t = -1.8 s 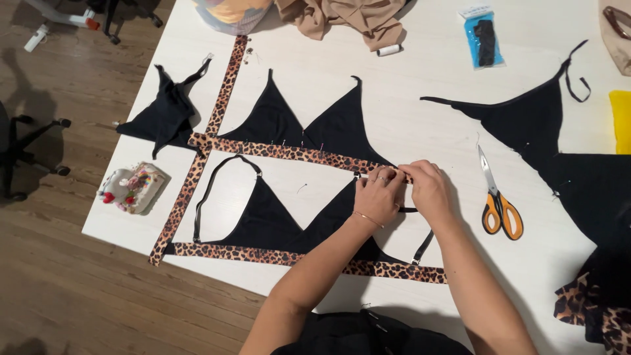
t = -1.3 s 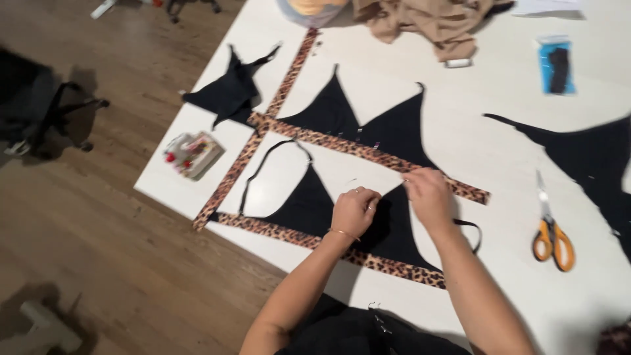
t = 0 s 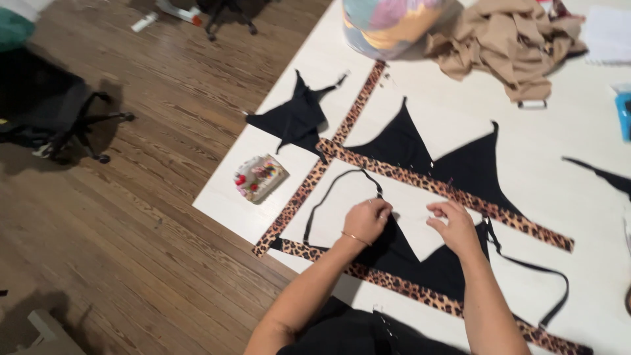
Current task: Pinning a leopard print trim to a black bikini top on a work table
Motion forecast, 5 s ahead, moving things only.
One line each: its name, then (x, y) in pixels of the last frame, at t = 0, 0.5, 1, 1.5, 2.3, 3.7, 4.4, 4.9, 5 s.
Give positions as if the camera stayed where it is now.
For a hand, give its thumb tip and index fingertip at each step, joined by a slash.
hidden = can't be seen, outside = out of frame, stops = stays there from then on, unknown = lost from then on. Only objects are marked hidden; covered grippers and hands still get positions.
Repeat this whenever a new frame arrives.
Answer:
small sewing pin: (396, 214) (415, 219) (422, 219) (414, 223) (403, 240) hidden hidden hidden hidden
left hand: (386, 211)/(389, 208) (401, 221)/(404, 218) (406, 223)/(414, 213) (400, 223)/(406, 215) (384, 232)/(391, 225) (459, 206)/(462, 194) (460, 211)/(464, 211) (462, 203)/(464, 200) (464, 200)/(465, 198)
right hand: (425, 220)/(428, 208) (424, 218)/(426, 211) (430, 221)/(435, 219) (427, 220)/(430, 221) (417, 242)/(418, 242) (510, 204)/(509, 204) (521, 201)/(516, 201) stops

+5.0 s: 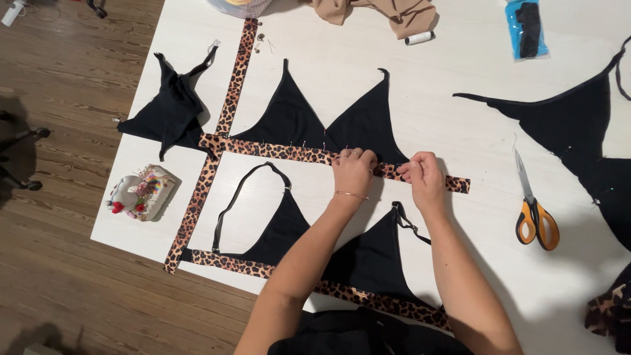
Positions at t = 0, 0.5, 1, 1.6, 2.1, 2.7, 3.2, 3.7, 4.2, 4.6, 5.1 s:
small sewing pin: hidden hidden (394, 161) hidden hidden (383, 169) (384, 167) hidden hidden hidden hidden
left hand: (372, 165)/(373, 163) (380, 188)/(381, 174) (361, 169)/(361, 159) (379, 173)/(376, 160) (374, 173)/(373, 165) (373, 176)/(372, 175) (375, 173)/(374, 167) (376, 162)/(371, 159) (378, 165)/(372, 162) (377, 169)/(372, 161) (376, 170)/(374, 159)
right hand: (413, 161)/(410, 163) (397, 158)/(396, 155) (402, 157)/(400, 156) (395, 161)/(394, 157) (398, 162)/(399, 161) (395, 164)/(394, 164) (396, 162)/(394, 163) (404, 160)/(400, 159) (390, 161)/(390, 156) (390, 155)/(386, 156) (389, 152)/(386, 160)

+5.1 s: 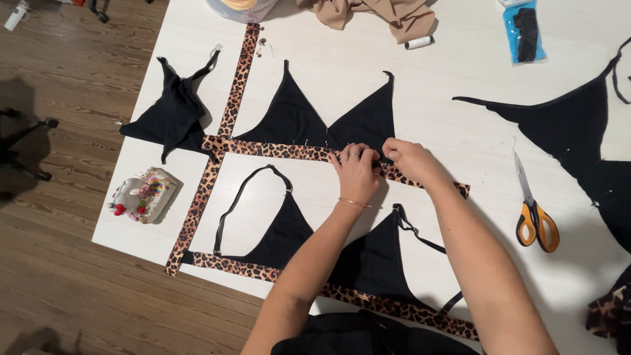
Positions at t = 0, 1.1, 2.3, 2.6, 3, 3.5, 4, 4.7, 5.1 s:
black bikini top with pinned leopard trim: (327, 143) (324, 145) (308, 151) (308, 151) (331, 149) (338, 148) (338, 148) (335, 150) (432, 47)
left hand: (377, 171)/(375, 160) (371, 166)/(372, 154) (251, 166)/(244, 148) (238, 165)/(239, 160) (236, 151)/(234, 137) (291, 156)/(275, 129) (240, 152)/(238, 138) (400, 120)/(400, 116) outside
right hand: (390, 153)/(387, 161) (390, 156)/(387, 153) (403, 196)/(422, 172) (426, 200)/(437, 180) (469, 205)/(472, 193) (384, 180)/(415, 159) (474, 197)/(494, 189) (410, 170)/(428, 154) (323, 159)/(358, 131)

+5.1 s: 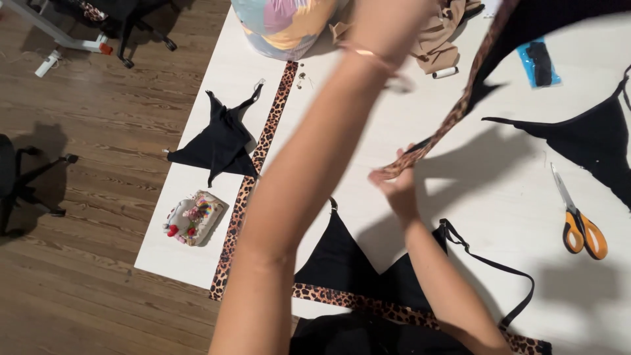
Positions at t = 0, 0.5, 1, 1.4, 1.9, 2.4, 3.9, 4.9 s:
black bikini top with pinned leopard trim: (488, 64) (396, 170) (396, 171) (397, 170) (397, 170) (397, 170) (402, 171) (409, 184)
orange-handled scissors: (573, 213) (573, 213) (573, 213) (573, 213) (573, 213) (573, 213) (573, 213) (524, 282)
left hand: outside/(495, 13) (285, 163)/(291, 154) (276, 161)/(271, 143) (319, 190)/(308, 173) (358, 201)/(344, 175) (387, 207)/(376, 178) (401, 212)/(413, 197) (473, 269)/(468, 249)
right hand: (372, 174)/(404, 147) (519, 206)/(505, 187) (521, 219)/(515, 190) (451, 214)/(462, 195) (422, 221)/(442, 195) (405, 213)/(425, 187) (553, 252)/(562, 238) (554, 299)/(531, 283)

